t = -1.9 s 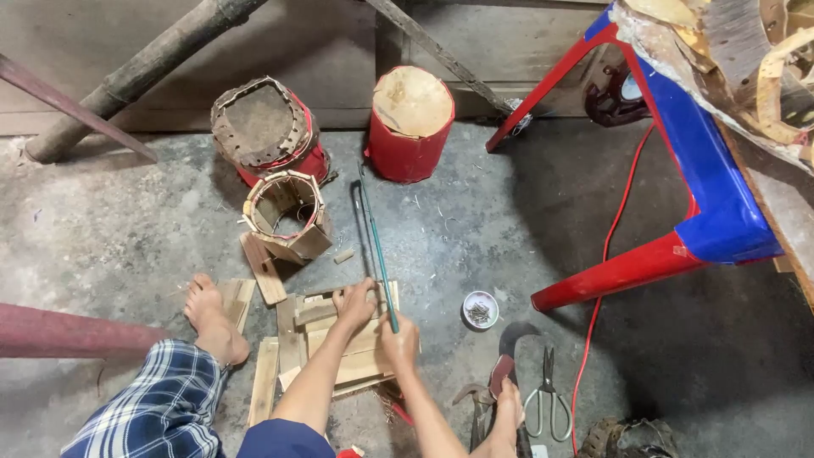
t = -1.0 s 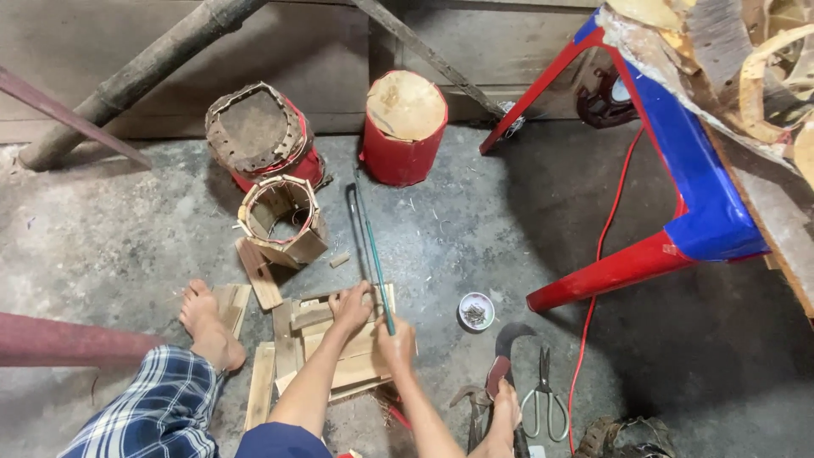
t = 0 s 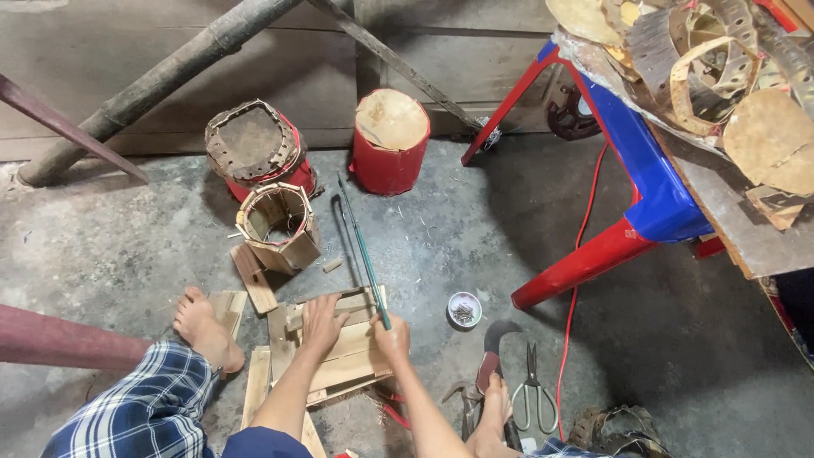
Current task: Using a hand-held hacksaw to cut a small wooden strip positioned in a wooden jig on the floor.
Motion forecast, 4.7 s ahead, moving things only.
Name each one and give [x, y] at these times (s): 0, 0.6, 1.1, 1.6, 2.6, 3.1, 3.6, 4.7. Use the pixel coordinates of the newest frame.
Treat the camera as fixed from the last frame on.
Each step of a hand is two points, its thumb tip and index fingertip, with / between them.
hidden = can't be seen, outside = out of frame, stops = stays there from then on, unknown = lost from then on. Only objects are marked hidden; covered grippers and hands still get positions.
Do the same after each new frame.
left hand: [350, 317]/[341, 299] [341, 317]/[328, 303] [341, 313]/[330, 299] [359, 302]/[351, 298] [356, 295]/[358, 292] stops
right hand: [375, 324]/[366, 325] [376, 326]/[368, 327] [374, 326]/[366, 327] [378, 324]/[369, 324] [375, 324]/[367, 326] [374, 310]/[369, 312] stops

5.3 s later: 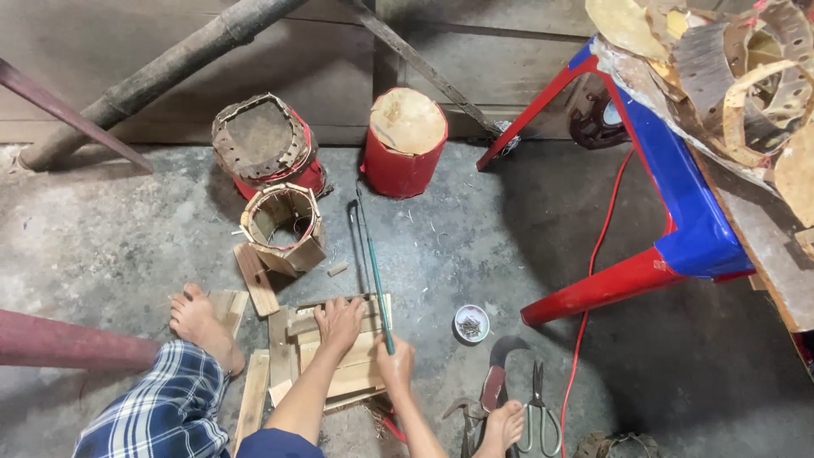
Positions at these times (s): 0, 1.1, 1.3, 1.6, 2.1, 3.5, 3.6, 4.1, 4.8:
right hand: [378, 339]/[372, 346] [382, 334]/[372, 336] [381, 323]/[372, 328] [376, 342]/[370, 345] [377, 329]/[371, 330] [377, 340]/[372, 343] [376, 337]/[371, 340] [380, 324]/[374, 325] [378, 330]/[373, 331]

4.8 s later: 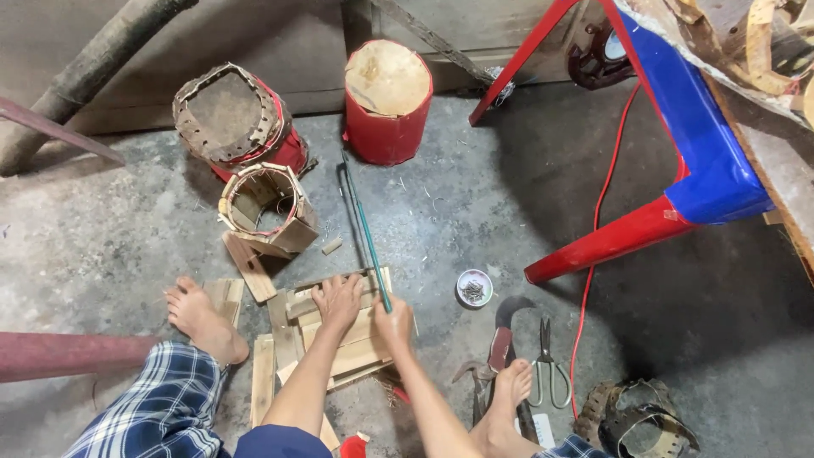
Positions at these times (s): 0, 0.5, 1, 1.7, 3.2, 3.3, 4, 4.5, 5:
left hand: [361, 284]/[360, 283] [361, 284]/[359, 282] [362, 284]/[359, 283] [361, 285]/[359, 283] [360, 285]/[359, 282] [358, 284]/[357, 281] [346, 299]/[335, 286] [298, 299]/[287, 298] [292, 300]/[288, 300]
right hand: [375, 303]/[371, 305] [376, 298]/[371, 299] [375, 310]/[372, 311] [371, 302]/[366, 302] [375, 316]/[371, 317] [376, 316]/[371, 318] [381, 314]/[373, 316] [380, 319]/[372, 319] [380, 321]/[372, 320]

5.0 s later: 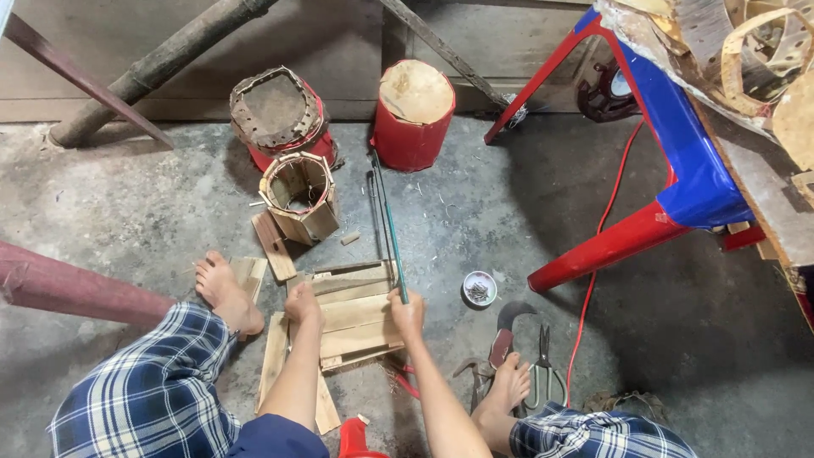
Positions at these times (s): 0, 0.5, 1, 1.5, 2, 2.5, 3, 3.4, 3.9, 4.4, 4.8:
teal hacksaw: [392, 230] [392, 231] [392, 229] [394, 225] [390, 227] [389, 219] [387, 217] [388, 220] [388, 224] [387, 212] [386, 214]
left hand: [308, 279]/[305, 279] [304, 279]/[304, 279] [354, 271]/[350, 266] [368, 269]/[366, 268] stops
right hand: [391, 299]/[384, 297] [391, 300]/[383, 300] [392, 297]/[383, 297] [396, 293]/[388, 293] [393, 293]/[385, 298] [388, 285]/[382, 287] [389, 281]/[386, 286] [391, 282]/[388, 287] [386, 291]/[380, 295] [388, 278]/[383, 280] [389, 276]/[384, 278]

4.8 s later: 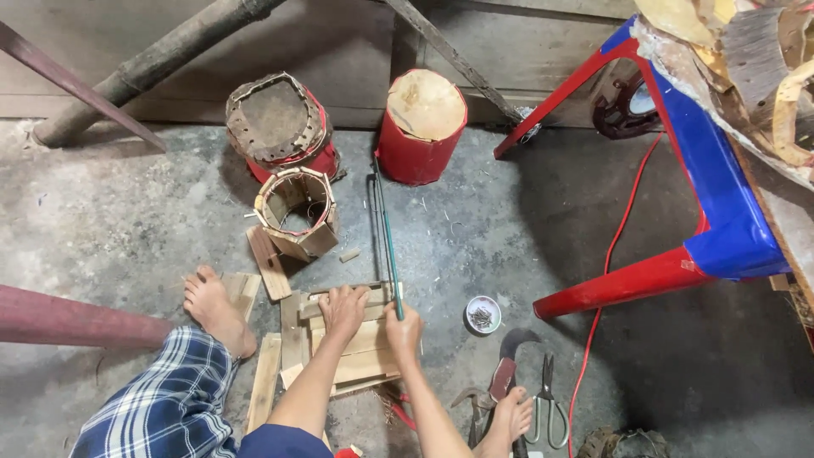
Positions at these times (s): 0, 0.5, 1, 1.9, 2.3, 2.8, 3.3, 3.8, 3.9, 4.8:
right hand: [390, 310]/[384, 311] [391, 312]/[387, 316] [394, 324]/[385, 324] [392, 324]/[385, 326] [392, 316]/[385, 323] [390, 331]/[384, 333] [392, 327]/[388, 330] [393, 315]/[389, 319] [393, 310]/[388, 312] [393, 315]/[390, 319]

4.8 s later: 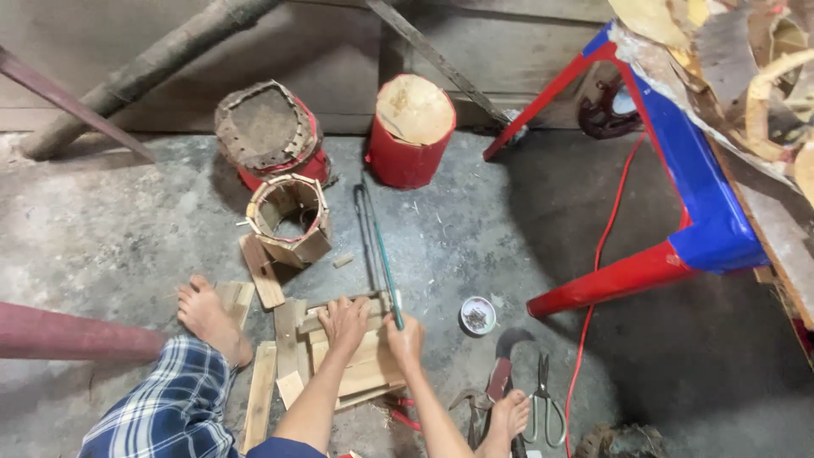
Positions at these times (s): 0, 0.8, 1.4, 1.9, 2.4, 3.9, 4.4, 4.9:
teal hacksaw: [384, 253] [393, 258] [396, 273] [395, 267] [393, 255] [391, 254] [389, 250] [391, 258]
right hand: [388, 316]/[385, 320] [396, 329]/[388, 333] [399, 346]/[391, 347] [397, 338]/[390, 339] [397, 324]/[389, 327] [393, 323]/[389, 326] [392, 318]/[386, 321] [395, 331]/[388, 335]

